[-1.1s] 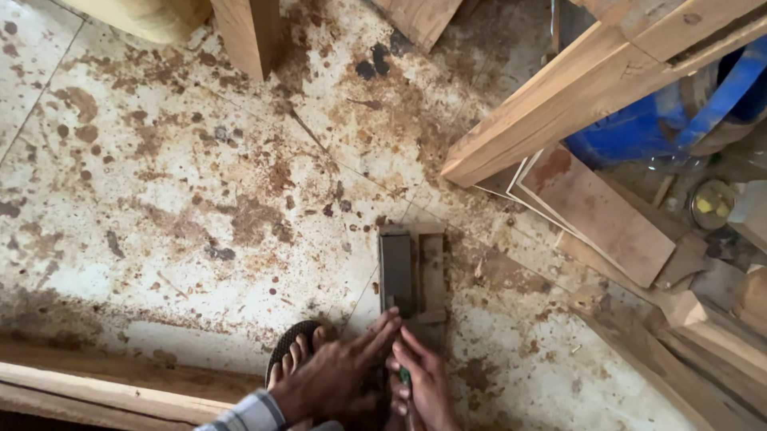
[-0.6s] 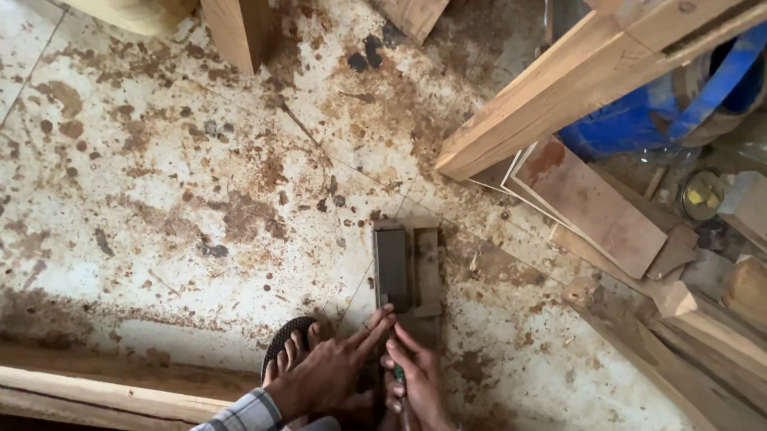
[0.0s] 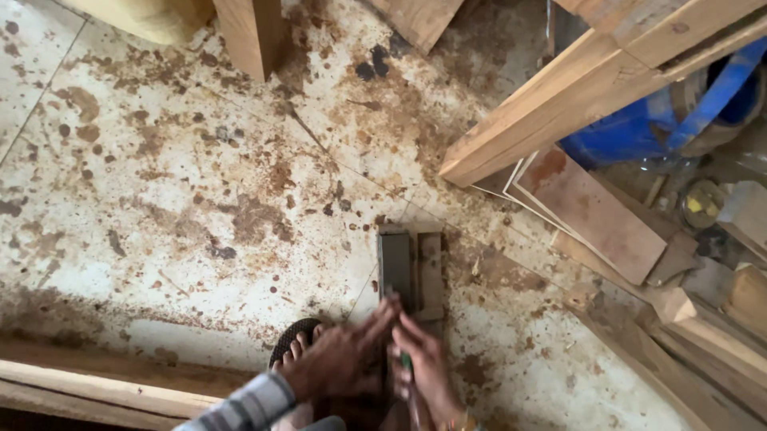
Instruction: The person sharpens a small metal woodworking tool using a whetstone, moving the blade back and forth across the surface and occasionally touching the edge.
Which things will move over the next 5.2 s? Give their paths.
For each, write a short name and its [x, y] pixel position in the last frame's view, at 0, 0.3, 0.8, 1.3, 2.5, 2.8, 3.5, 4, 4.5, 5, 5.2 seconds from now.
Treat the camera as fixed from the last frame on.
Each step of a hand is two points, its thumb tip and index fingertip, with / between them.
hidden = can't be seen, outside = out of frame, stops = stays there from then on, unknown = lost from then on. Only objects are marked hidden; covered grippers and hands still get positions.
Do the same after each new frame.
small chisel with green-banded handle: [404, 354] [404, 349] [404, 297] [419, 352] [420, 380] [420, 381] [416, 372] [421, 370] [413, 371] [445, 315] [451, 281]
left hand: [392, 375]/[394, 295] [387, 361]/[395, 286] [369, 306]/[396, 245] [392, 310]/[398, 299] [383, 366]/[397, 357] [385, 366]/[393, 357] [337, 278]/[384, 289] [403, 320]/[407, 306] [395, 315]/[399, 315] [355, 276]/[362, 289] [370, 290]/[361, 280]
right hand: [397, 329]/[400, 309] [399, 327]/[402, 306] [400, 277]/[403, 256] [410, 357]/[413, 318] [411, 386]/[415, 374] [407, 385]/[411, 375] [428, 371]/[414, 339] [429, 364]/[419, 333] [418, 369]/[408, 337] [441, 317]/[438, 300] [442, 286]/[434, 268]

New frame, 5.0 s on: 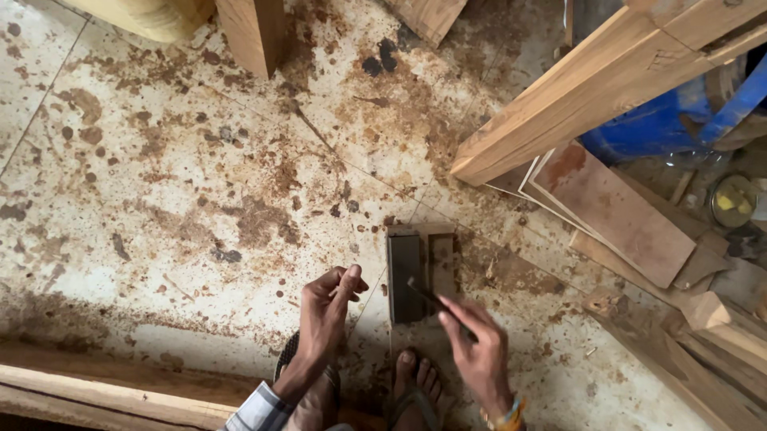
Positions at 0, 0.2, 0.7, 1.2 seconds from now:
small chisel with green-banded handle: [452, 315] [458, 281] [455, 276] [451, 272]
left hand: [358, 275]/[365, 289] [374, 290]/[365, 279] [408, 313]/[398, 261] [409, 313]/[396, 264]
right hand: [447, 318]/[444, 300] [449, 285]/[440, 267] [443, 280]/[432, 259] [449, 283]/[430, 260]

